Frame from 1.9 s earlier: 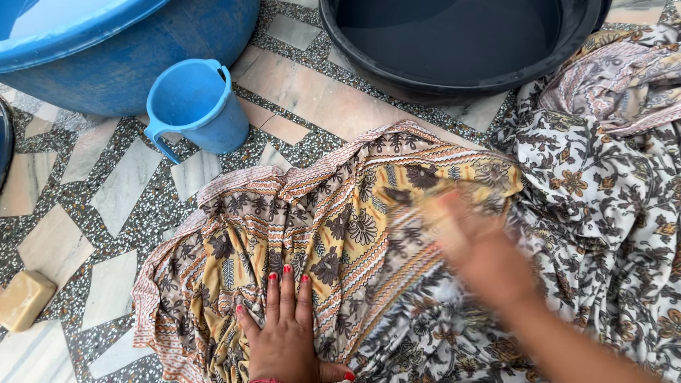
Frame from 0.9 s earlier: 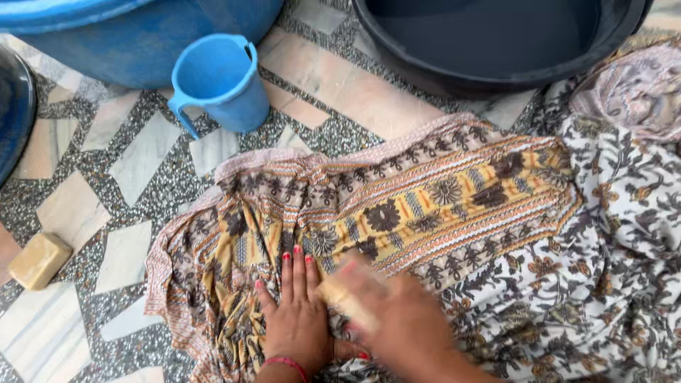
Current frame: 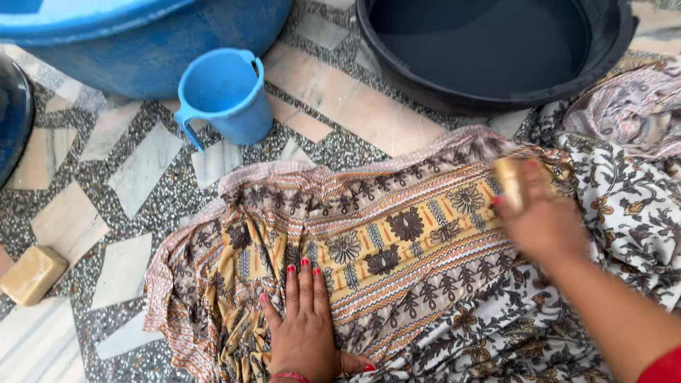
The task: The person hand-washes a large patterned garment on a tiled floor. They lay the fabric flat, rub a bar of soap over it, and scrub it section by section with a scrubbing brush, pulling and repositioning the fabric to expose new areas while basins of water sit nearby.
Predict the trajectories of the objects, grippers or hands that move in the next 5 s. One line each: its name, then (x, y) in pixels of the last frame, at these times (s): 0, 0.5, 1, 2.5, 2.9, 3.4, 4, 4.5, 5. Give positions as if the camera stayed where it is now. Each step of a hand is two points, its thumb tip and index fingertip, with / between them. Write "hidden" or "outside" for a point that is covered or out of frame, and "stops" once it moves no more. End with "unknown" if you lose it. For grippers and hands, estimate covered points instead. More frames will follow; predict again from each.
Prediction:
wooden scrubbing brush: (521, 194) (484, 276) (330, 318) (541, 166) (359, 247) (523, 203) (421, 281) (525, 196) (652, 145)
floral patterned garment: (452, 266) (474, 286) (476, 279) (438, 279) (449, 269) (486, 257) (537, 268) (528, 273) (567, 279)
left hand: (371, 373)/(310, 271) (325, 363)/(325, 348) (334, 360)/(271, 275) (351, 335)/(281, 253) (348, 328)/(280, 248) (402, 310)/(343, 235) (333, 289)/(336, 280) (420, 258)/(425, 227) (440, 218)/(442, 221)
right hand: (491, 203)/(525, 160) (468, 290)/(493, 230) (336, 347)/(312, 302) (501, 171)/(532, 120) (362, 277)/(357, 221) (503, 213)/(538, 166) (409, 289)/(424, 233) (506, 215)/(549, 170) (625, 149)/(642, 136)

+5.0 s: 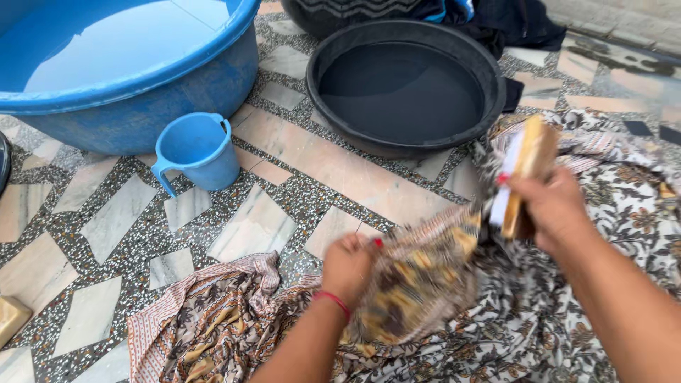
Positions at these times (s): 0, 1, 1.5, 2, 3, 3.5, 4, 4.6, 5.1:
wooden scrubbing brush: (525, 178) (458, 209) (457, 211) (585, 94) (478, 249) (353, 340) (393, 290) (416, 289) (485, 264)
floral patterned garment: (479, 287) (464, 284) (452, 283) (479, 269) (429, 281) (425, 277) (410, 276) (409, 277) (415, 286)
left hand: (377, 244)/(379, 247) (360, 257)/(355, 255) (403, 257)/(396, 260) (416, 139)/(416, 153) (313, 372)/(295, 281) (302, 334)/(307, 325) (283, 337)/(290, 323) (277, 335)/(284, 321) (283, 346)/(281, 322)
right hand: (506, 181)/(520, 171) (450, 234)/(474, 186) (444, 232)/(463, 196) (546, 133)/(625, 96) (463, 262)/(474, 220) (351, 361)/(346, 300) (388, 308)/(396, 262) (407, 310)/(415, 272) (469, 275)/(498, 242)

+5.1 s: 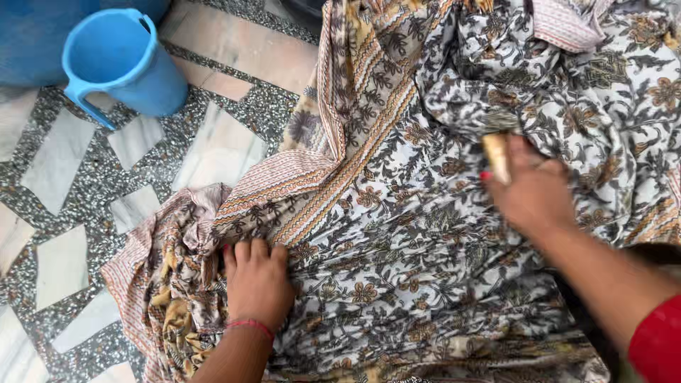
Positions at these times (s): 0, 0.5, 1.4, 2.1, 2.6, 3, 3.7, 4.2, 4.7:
wooden scrubbing brush: (507, 166) (496, 170) (518, 168) (495, 111) (440, 102) (477, 166) (368, 217) (298, 249) (453, 122)
floral patterned garment: (426, 202) (431, 203) (433, 204) (407, 182) (401, 174) (412, 195) (431, 201) (412, 193) (401, 199)
left hand: (286, 284)/(279, 260) (278, 268)/(280, 258) (300, 316)/(304, 304) (330, 283)/(238, 224) (322, 280)/(241, 214) (334, 297)/(315, 252) (292, 219)/(287, 217) (321, 301)/(250, 223) (317, 302)/(245, 220)
right hand: (488, 181)/(523, 137) (465, 182)/(490, 139) (492, 183)/(521, 143) (470, 120)/(498, 70) (423, 117)/(442, 69) (471, 186)/(491, 125) (361, 249)/(355, 185) (299, 276)/(281, 209) (428, 129)/(461, 89)

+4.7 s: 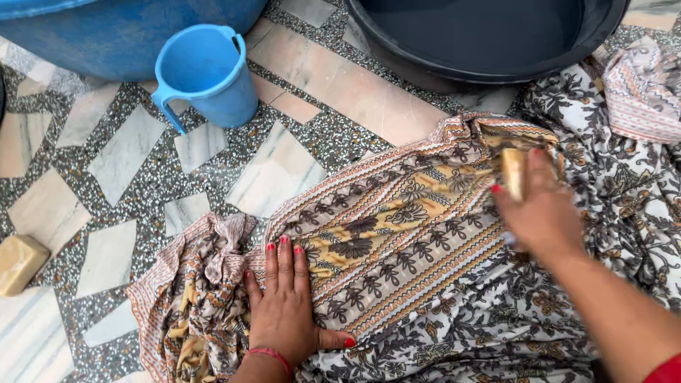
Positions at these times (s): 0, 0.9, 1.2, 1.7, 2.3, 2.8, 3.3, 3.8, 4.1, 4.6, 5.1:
wooden scrubbing brush: (525, 183) (363, 268) (553, 186) (498, 175) (440, 181) (335, 246) (332, 249) (456, 167) (374, 214) (561, 207) (653, 309)
floral patterned garment: (458, 255) (464, 257) (451, 253) (452, 246) (440, 243) (440, 240) (438, 240) (427, 241) (427, 240) (460, 256) (526, 278)
left hand: (354, 350)/(292, 248) (345, 352)/(287, 245) (352, 350)/(305, 248) (352, 346)/(292, 244) (351, 344)/(296, 241) (353, 336)/(281, 247) (354, 333)/(289, 242) (352, 341)/(286, 247) (348, 340)/(286, 243) (359, 339)/(295, 249) (379, 270)/(377, 269)
right hand: (496, 185)/(538, 149) (369, 306)/(354, 254) (522, 183)/(574, 142) (473, 179)/(503, 129) (434, 205)/(446, 163) (342, 279)/(325, 232) (333, 280)/(327, 218) (432, 168)/(459, 127) (373, 237)/(370, 184) (541, 206)/(581, 153) (625, 309)/outside

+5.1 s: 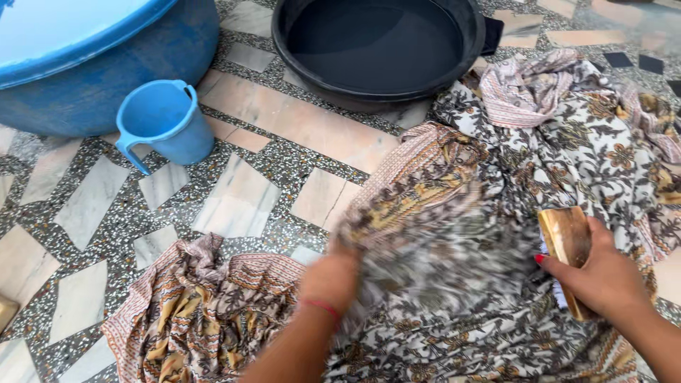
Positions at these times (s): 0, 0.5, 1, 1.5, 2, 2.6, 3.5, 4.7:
wooden scrubbing brush: (569, 261) (453, 216) (470, 162) (389, 211) (318, 297) (328, 331) (367, 271) (392, 241)
floral patterned garment: (463, 250) (421, 246) (402, 235) (396, 229) (397, 229) (402, 231) (434, 237) (431, 237)
left hand: (344, 267)/(344, 268) (357, 317)/(308, 253) (330, 350)/(281, 264) (321, 341)/(278, 254) (321, 336)/(271, 255) (318, 323)/(282, 244) (322, 324)/(287, 249) (375, 269)/(359, 207)
right hand: (548, 265)/(603, 221) (432, 237)/(458, 191) (442, 168)/(452, 123) (390, 229)/(390, 193) (314, 311)/(326, 271) (323, 333)/(336, 297) (363, 296)/(364, 242) (662, 123)/(587, 135)

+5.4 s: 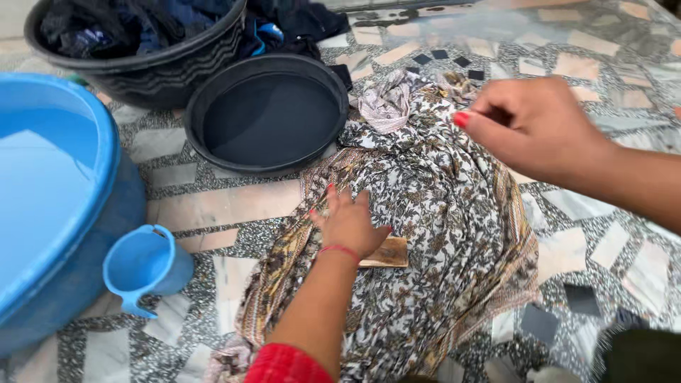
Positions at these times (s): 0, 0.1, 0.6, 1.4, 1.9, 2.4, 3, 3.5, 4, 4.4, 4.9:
wooden scrubbing brush: (383, 252) (383, 252) (383, 252) (385, 245) (380, 329) (407, 274) (402, 282) (474, 223) (493, 221) (383, 327) (352, 300)
floral patterned garment: (410, 234) (410, 234) (410, 234) (424, 238) (419, 233) (415, 252) (404, 259) (402, 263) (403, 262) (411, 256) (403, 250)
left hand: (390, 230)/(363, 191) (408, 212)/(374, 170) (355, 258)/(323, 213) (377, 301)/(349, 257) (348, 299)/(326, 260) (372, 325)/(363, 293) (338, 320)/(332, 314) (351, 328)/(330, 309) (322, 322)/(326, 313) (281, 335)/(280, 326) (323, 327)/(295, 293)
right hand: (470, 118)/(485, 131) (496, 109)/(504, 130) (390, 158)/(389, 171) (401, 261)/(386, 235) (397, 311)/(378, 271) (413, 298)/(406, 252) (403, 303)/(398, 254) (462, 232)/(474, 210) (473, 228)/(491, 192) (390, 349)/(372, 305) (354, 327)/(353, 284)

